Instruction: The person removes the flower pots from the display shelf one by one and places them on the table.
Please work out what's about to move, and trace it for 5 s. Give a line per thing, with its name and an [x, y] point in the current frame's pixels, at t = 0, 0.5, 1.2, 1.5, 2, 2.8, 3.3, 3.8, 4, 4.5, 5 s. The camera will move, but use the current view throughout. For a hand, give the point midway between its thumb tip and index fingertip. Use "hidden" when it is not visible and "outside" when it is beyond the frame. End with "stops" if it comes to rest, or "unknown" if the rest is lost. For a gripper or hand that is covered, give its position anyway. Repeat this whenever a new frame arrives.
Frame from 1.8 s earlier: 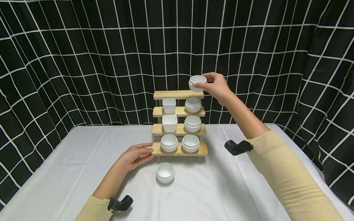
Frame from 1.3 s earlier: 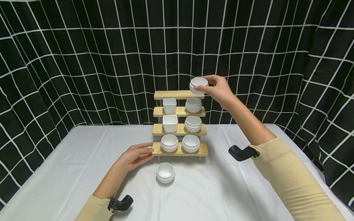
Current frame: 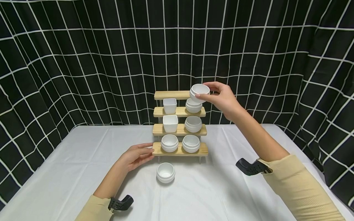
round white ceramic pot: [200, 93] [200, 97] [201, 106] [201, 109] [202, 116] [201, 124] [200, 132] [198, 141] [197, 144] [195, 151] [193, 155]
right hand: [205, 92] [205, 96] [207, 103] [207, 107] [207, 114] [207, 121] [206, 129] [204, 136] [203, 139] [201, 145] [200, 149]

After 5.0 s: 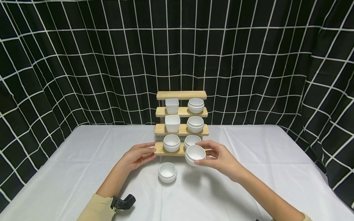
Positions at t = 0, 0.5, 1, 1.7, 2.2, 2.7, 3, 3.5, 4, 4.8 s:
round white ceramic pot: [195, 155] [194, 159] [192, 163] [192, 167] [192, 170] [191, 172] stops
right hand: [202, 149] [199, 153] [198, 156] [198, 161] [198, 164] [197, 165] [196, 165] [196, 166] [195, 165] [197, 161]

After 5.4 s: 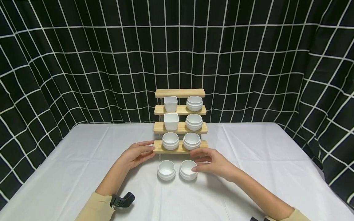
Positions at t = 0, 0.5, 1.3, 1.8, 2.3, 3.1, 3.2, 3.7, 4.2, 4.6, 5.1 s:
right hand: [198, 156] [199, 153] [200, 150] [199, 146] [199, 142] [199, 132] [198, 131] [197, 126] [196, 121] [194, 116] [191, 112]

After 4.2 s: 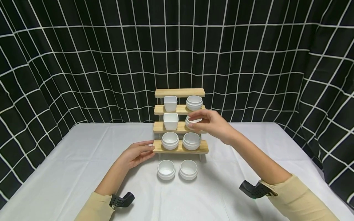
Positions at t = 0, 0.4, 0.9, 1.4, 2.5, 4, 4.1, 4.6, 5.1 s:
right hand: [196, 121] [193, 115] [191, 111] [188, 108] [183, 102] [179, 100] stops

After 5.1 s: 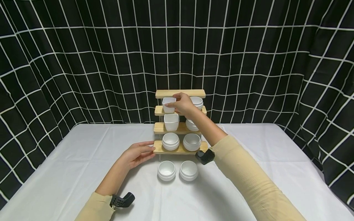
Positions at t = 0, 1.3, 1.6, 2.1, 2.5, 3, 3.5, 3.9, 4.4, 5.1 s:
square white ceramic pot: [169, 105] [170, 101] [170, 101] [172, 99] [173, 100] [173, 102] [174, 104] [176, 105] [180, 108] [188, 111]
right hand: [178, 102] [179, 98] [180, 97] [182, 96] [182, 98] [182, 99] [183, 101] [185, 102] [189, 104] [195, 108]

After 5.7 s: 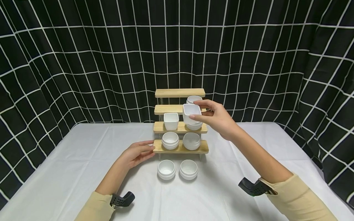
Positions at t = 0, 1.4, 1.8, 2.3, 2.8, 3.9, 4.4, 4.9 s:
square white ceramic pot: [191, 114] [202, 127] [206, 130] [209, 134] [211, 139] [212, 151] [211, 155] [210, 158]
right hand: [199, 110] [208, 122] [211, 125] [214, 129] [216, 134] [216, 144] [215, 148] [214, 151]

